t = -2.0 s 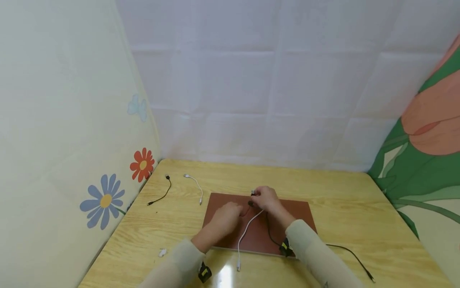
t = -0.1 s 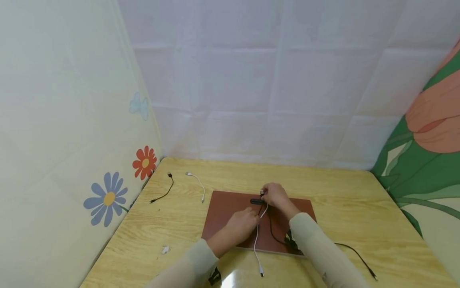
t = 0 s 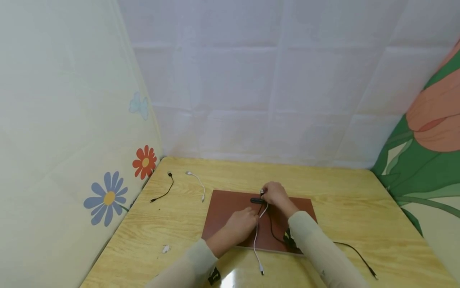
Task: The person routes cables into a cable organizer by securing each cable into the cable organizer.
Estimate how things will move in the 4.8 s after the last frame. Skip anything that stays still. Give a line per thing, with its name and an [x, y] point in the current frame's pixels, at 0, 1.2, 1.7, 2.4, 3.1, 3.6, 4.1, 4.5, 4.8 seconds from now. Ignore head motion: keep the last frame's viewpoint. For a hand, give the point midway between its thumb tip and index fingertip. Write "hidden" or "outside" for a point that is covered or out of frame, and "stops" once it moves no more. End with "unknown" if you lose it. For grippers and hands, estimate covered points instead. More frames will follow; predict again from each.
short black cable: [259, 211] [258, 214] [255, 219] stops
short white cable: [200, 182] [200, 182] [200, 182] [200, 182] [200, 182] [200, 182] [191, 179] stops
left hand: [255, 226] [248, 227] [245, 224] [224, 205] [214, 190] [206, 186] [203, 187] [199, 191] [198, 194]
right hand: [265, 198] [265, 198] [275, 194] [289, 197] [287, 206] unknown

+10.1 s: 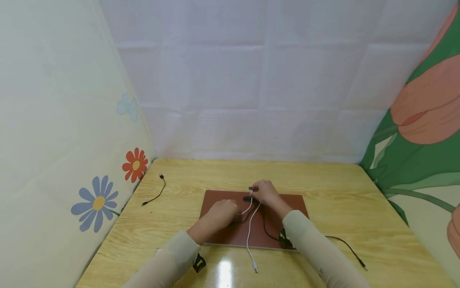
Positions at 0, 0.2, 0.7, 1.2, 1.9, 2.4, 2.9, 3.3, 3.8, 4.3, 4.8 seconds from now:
short white cable: [249, 206] [249, 206] [248, 206] [246, 207] [248, 207] [247, 209] [246, 210] [245, 211] [243, 213] stops
left hand: [238, 220] [234, 218] [240, 219] [237, 223] [239, 227] [235, 222] [235, 219] [235, 221] [228, 218] [203, 200] [171, 192]
right hand: [252, 196] [251, 195] [251, 195] [253, 197] [253, 197] [252, 197] [256, 190] [267, 193] [277, 201] [275, 202] unknown

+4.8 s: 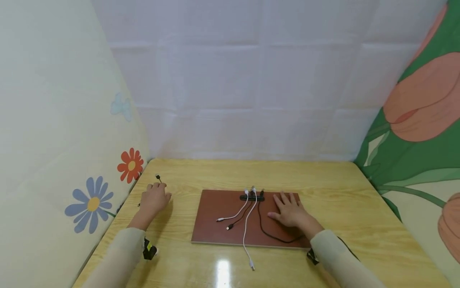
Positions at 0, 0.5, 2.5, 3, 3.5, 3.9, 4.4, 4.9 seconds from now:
short black cable: [160, 180] [160, 189] [161, 185] [161, 181] [179, 169] [186, 166] [197, 166] [209, 172]
left hand: [168, 192] [152, 197] [152, 198] [157, 189] [170, 176] [178, 173] [190, 173] [201, 176]

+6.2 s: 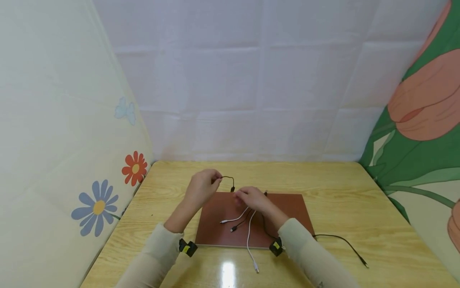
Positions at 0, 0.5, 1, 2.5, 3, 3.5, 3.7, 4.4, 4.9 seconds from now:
short black cable: [227, 177] [233, 183] [238, 194] [240, 208] stops
left hand: [224, 180] [229, 187] [232, 203] [233, 217] unknown
right hand: [237, 196] [239, 190] [244, 185] [248, 192] [248, 195] stops

